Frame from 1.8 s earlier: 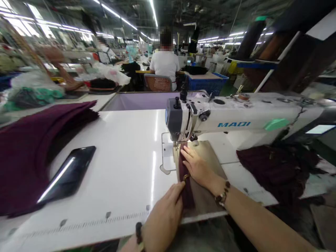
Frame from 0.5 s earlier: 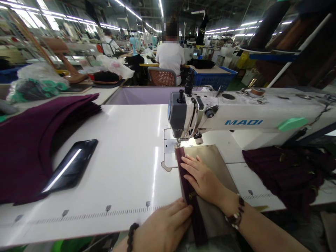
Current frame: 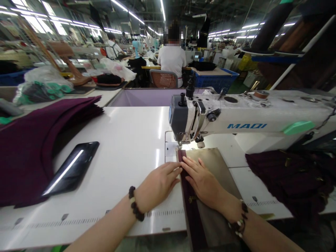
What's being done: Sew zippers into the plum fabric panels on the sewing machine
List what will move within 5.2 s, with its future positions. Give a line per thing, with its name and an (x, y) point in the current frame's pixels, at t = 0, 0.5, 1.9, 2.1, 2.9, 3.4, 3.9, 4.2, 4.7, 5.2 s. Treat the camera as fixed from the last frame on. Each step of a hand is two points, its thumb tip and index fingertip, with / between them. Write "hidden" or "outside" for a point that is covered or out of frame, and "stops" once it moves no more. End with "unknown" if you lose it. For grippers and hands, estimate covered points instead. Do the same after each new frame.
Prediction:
taupe lining piece with plum zipper: (209, 196) (209, 190) (208, 184) (206, 184) (205, 172) (199, 163) (199, 163) (199, 163) (199, 163) (209, 187)
plum fabric panel with zipper slot: (36, 139) (36, 139) (36, 139) (36, 139) (36, 139) outside (34, 168) (65, 173) (119, 181) (134, 178)
left hand: (180, 178)/(185, 172) (181, 165)/(183, 157) (199, 237)/(202, 229) (199, 234)/(200, 229) (157, 199)/(161, 192) (35, 156)/(16, 145) unknown
right hand: (190, 175)/(180, 164) (191, 170)/(181, 159) (188, 169)/(182, 158) stops

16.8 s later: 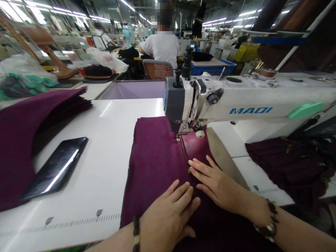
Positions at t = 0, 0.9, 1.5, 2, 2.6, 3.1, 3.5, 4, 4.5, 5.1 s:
taupe lining piece with plum zipper: (220, 155) (221, 150) (215, 143) (211, 138) (213, 138) (213, 138) (213, 138) (212, 136) stops
plum fabric panel with zipper slot: (176, 182) (175, 175) (172, 165) (171, 157) (171, 152) (171, 152) (170, 152) (170, 151) (171, 150) (170, 142)
left hand: (200, 238)/(201, 200) (193, 212)/(196, 185) (186, 186)/(190, 169) (181, 171)/(187, 157) (179, 163)/(186, 157) (182, 174)/(187, 156) (183, 174)/(187, 154) (183, 172)/(186, 158) (182, 169)/(187, 156) (181, 159)/(184, 149)
right hand: (200, 182)/(188, 171) (195, 170)/(185, 160) (189, 156)/(183, 147) (186, 147)/(182, 139) (186, 144)/(181, 141) (185, 144)/(181, 139) (185, 144)/(180, 139) (186, 145)/(180, 140) (185, 144)/(182, 142) (186, 138)/(182, 142)

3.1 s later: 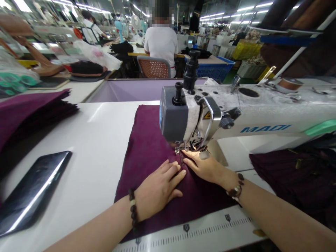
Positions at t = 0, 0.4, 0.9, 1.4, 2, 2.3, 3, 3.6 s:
plum fabric panel with zipper slot: (169, 168) (168, 167) (169, 167) (169, 165) (168, 155) (168, 152) stops
left hand: (183, 195)/(187, 173) (184, 195)/(187, 170) (183, 193)/(187, 174) (183, 189)/(187, 172) (181, 177)/(184, 164) (181, 172)/(183, 159) (179, 171)/(182, 158) (174, 168)/(180, 159)
right hand: (185, 158)/(180, 151) (185, 158)/(179, 152) (186, 159)/(180, 152) (185, 157)/(181, 154) (186, 151)/(181, 154) (185, 150)/(178, 148) unknown

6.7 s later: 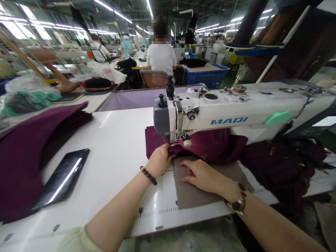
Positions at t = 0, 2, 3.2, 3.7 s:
plum fabric panel with zipper slot: (194, 146) (191, 148) (182, 156) (184, 156)
left hand: (173, 154)/(174, 148) (174, 162)/(174, 156) (178, 168)/(172, 150) (178, 169)/(171, 149)
right hand: (183, 179)/(178, 165) (213, 179)/(206, 172) (187, 167)/(180, 157) (211, 67)/(217, 72)

